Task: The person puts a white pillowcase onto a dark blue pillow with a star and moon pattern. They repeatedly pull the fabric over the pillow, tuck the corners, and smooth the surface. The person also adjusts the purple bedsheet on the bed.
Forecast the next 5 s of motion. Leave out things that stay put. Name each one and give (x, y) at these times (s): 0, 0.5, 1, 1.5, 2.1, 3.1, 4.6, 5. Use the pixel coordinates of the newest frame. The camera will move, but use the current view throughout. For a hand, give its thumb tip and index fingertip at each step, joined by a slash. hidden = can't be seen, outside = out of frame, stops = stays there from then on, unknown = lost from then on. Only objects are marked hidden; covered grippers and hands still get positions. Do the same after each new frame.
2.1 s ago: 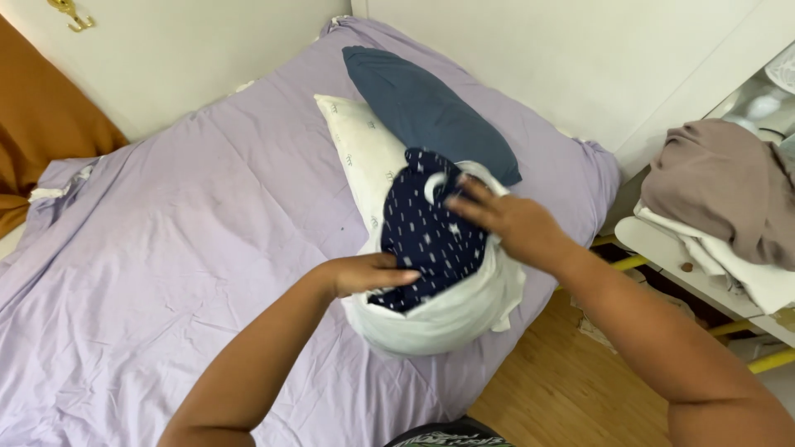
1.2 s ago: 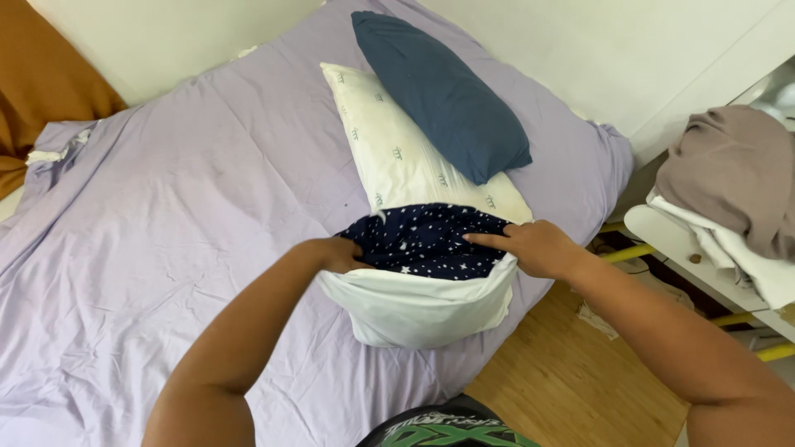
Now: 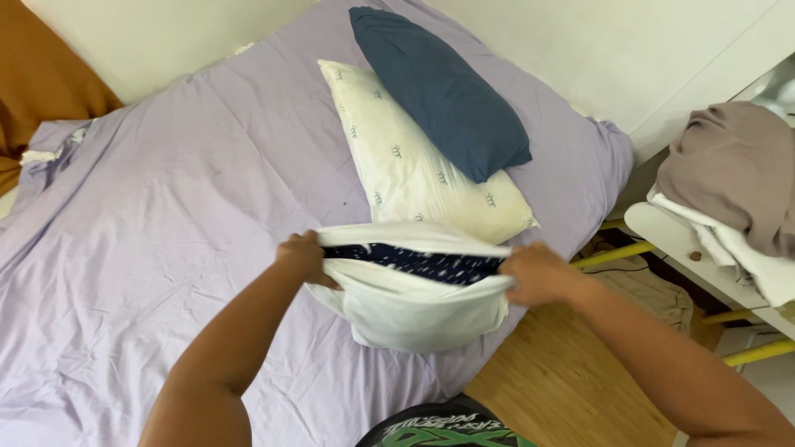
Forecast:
white pillowcase: (420, 310) (420, 316) (439, 309) (460, 325) (445, 276) (442, 261) (452, 191) (470, 184)
navy star and moon pillow: (420, 262) (424, 261) (438, 248) (439, 253) (437, 199) (378, 170) (346, 208) (348, 223)
left hand: (337, 295)/(318, 256) (319, 290)/(322, 259) (402, 300)/(419, 265) (454, 323)/(449, 285) (414, 248)/(411, 251) (480, 125)/(486, 128) (422, 196)/(399, 146) (472, 226)/(467, 171)
right hand: (511, 296)/(509, 285) (510, 288)/(498, 273) (546, 234)/(546, 234) (519, 303)/(500, 283) (506, 232)/(519, 196) (502, 282)/(481, 323) (492, 162)/(498, 160) (518, 159)/(524, 160)

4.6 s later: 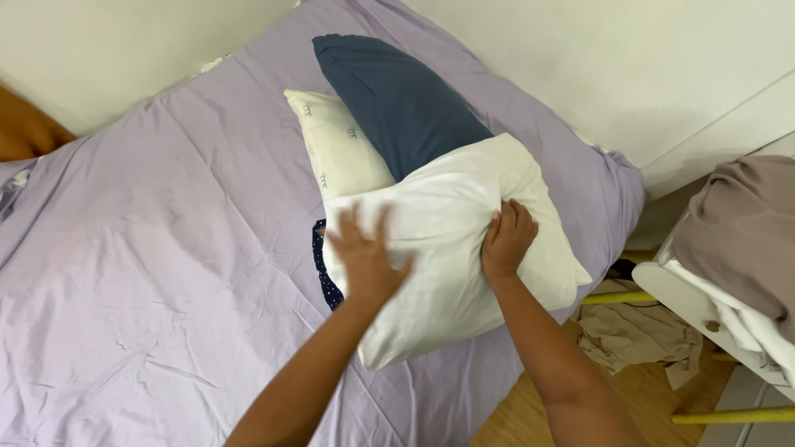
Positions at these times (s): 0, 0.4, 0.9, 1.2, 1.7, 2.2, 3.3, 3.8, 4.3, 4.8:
white pillowcase: (447, 248) (469, 231) (462, 225) (469, 249) (485, 320) (445, 398) (463, 257) (435, 264) (432, 277) (458, 270)
navy star and moon pillow: (325, 271) (331, 278) (328, 250) (331, 262) outside outside (476, 434) (447, 404) (496, 424) (447, 421)
left hand: (412, 257)/(383, 205) (470, 282)/(465, 220) (438, 277)/(432, 240) (446, 264)/(447, 246) (459, 276)/(467, 281) (385, 394)/(368, 382) (425, 163)/(411, 164) (408, 267)/(385, 237) (414, 266)/(406, 265) (417, 283)/(402, 264)
right hand: (493, 210)/(501, 206) (524, 202)/(531, 201) (459, 244)/(463, 249) (503, 237)/(517, 224) (537, 281)/(567, 261) (465, 381)/(457, 367) (529, 155)/(528, 148) (461, 285)/(501, 234) (454, 266)/(465, 254) (516, 239)/(495, 234)

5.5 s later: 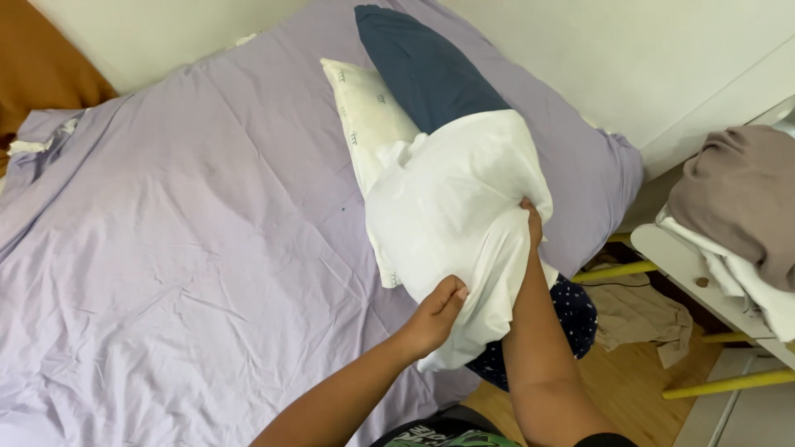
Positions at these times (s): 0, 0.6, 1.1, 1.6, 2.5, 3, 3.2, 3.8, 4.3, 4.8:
white pillowcase: (457, 223) (429, 252) (424, 274) (445, 263) (468, 254) (468, 256) (477, 256) (463, 245) (462, 235) (474, 240)
navy star and moon pillow: (569, 320) (516, 324) (480, 397) (499, 400) (531, 383) (536, 386) (537, 382) (540, 371) hidden hidden
left hand: (462, 291)/(460, 303) (430, 222)/(397, 207) (423, 252)/(409, 234) (441, 220)/(417, 214) (455, 199)/(442, 187) (450, 207)/(439, 207) (471, 233)/(461, 233) (437, 211)/(447, 191) (460, 179)/(449, 172) (432, 219)/(405, 193)
right hand: (522, 194)/(503, 184) (426, 275)/(437, 243) (413, 208)/(422, 186) (462, 210)/(470, 203) (489, 228)/(492, 225) (485, 215)/(498, 203) (498, 200)/(504, 200) (474, 233)/(478, 233) (480, 219)/(475, 201) (482, 222)/(492, 217)

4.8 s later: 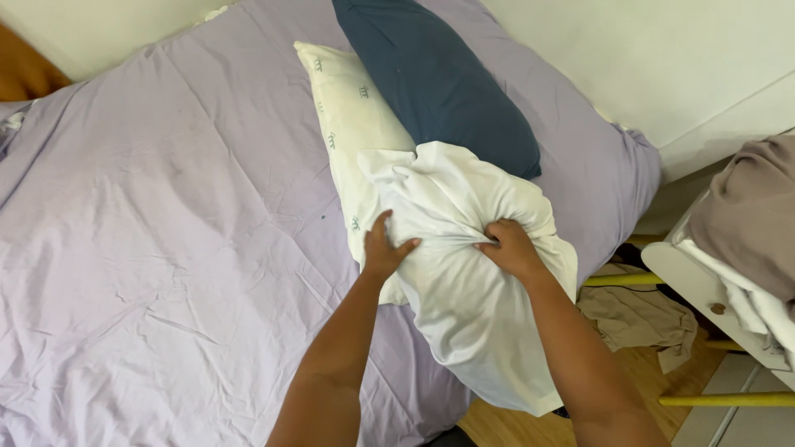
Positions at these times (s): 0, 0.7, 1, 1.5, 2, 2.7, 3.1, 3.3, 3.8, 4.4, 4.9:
white pillowcase: (466, 267) (459, 293) (445, 304) (444, 309) (470, 312) (461, 279) (481, 298) (491, 291) (473, 293) (391, 290) (357, 256)
navy star and moon pillow: hidden hidden hidden hidden hidden hidden hidden hidden hidden (467, 408) (528, 312)
left hand: (420, 242)/(392, 212) (425, 239)/(404, 209) (429, 281)/(403, 247) (411, 295)/(408, 287) (456, 341)/(450, 333) (419, 281)/(408, 268) (431, 296)/(423, 296) (444, 310)/(433, 292) (393, 292)/(382, 268) (316, 292)/(297, 289) (381, 319)/(358, 297)
right hand: (476, 247)/(488, 241) (506, 271)/(516, 251) (443, 285)/(454, 251) (445, 277)/(442, 263) (451, 256)/(456, 232) (450, 302)/(451, 299) (432, 280)/(440, 259) (440, 273)/(442, 260) (416, 303)/(414, 291) (422, 302)/(467, 274) (375, 316)/(383, 265)

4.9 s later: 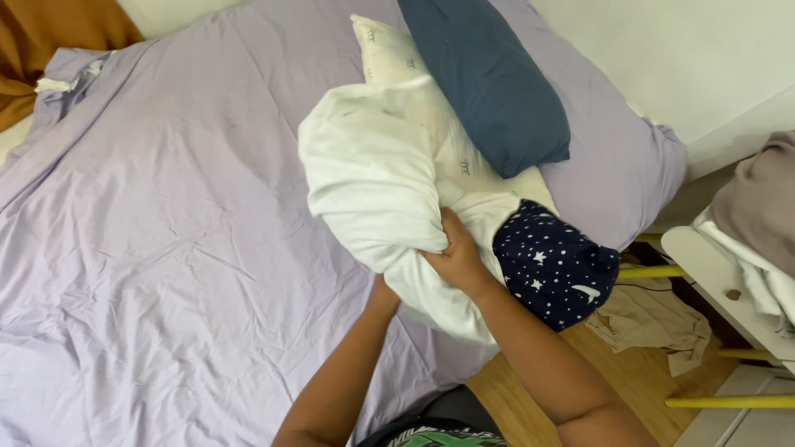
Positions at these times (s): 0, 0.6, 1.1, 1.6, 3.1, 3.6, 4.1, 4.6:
white pillowcase: (397, 205) (410, 283) (411, 311) (408, 270) (384, 254) (376, 285) (364, 315) (360, 335)
navy star and moon pillow: (553, 267) (519, 320) (521, 354) (552, 258) (526, 239) (453, 179) (430, 172) (377, 179)
left hand: (410, 272)/(390, 252) (405, 253)/(382, 246) (409, 289)/(395, 260) (398, 228)/(381, 228) (428, 206)/(426, 197) (394, 245)/(407, 213) (381, 241)/(367, 244) (387, 261)/(383, 268)
right hand: (414, 248)/(425, 206) (433, 331)/(418, 291) (455, 304)/(487, 291) (451, 245)/(444, 224) (458, 263)/(497, 251) (492, 221)/(501, 229) (453, 231)/(453, 212) (431, 247)/(426, 224)

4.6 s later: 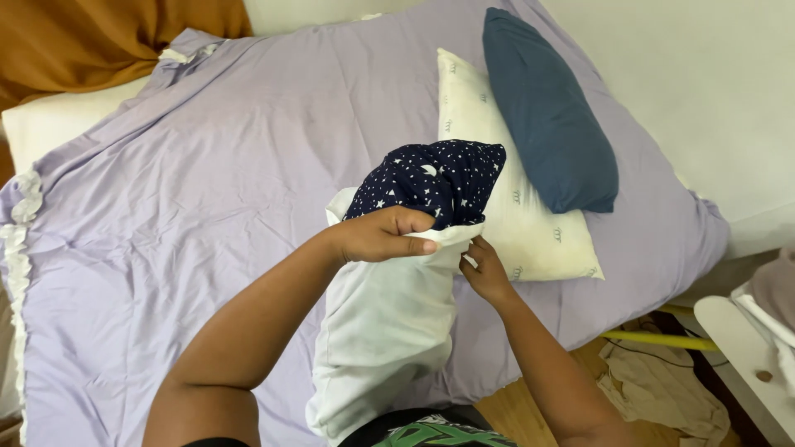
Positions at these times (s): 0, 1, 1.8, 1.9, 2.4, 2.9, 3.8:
white pillowcase: (385, 323) (466, 262) (424, 277) (435, 277) (566, 223) (507, 206) (444, 252)
navy star and moon pillow: (429, 184) (496, 158) (502, 202) (508, 199) (616, 79) (598, 94) (470, 164)
left hand: (434, 247)/(427, 254) (373, 177)/(395, 163) (365, 148)/(376, 147) (363, 160)/(376, 159) (372, 138)/(380, 140) (360, 111)/(365, 108) (377, 146)/(366, 144)
right hand: (460, 262)/(459, 239) (557, 253)/(556, 227) (572, 305)/(562, 279) (622, 276)/(618, 270) outside/(792, 121) outside/(787, 114) (565, 240)/(552, 224)

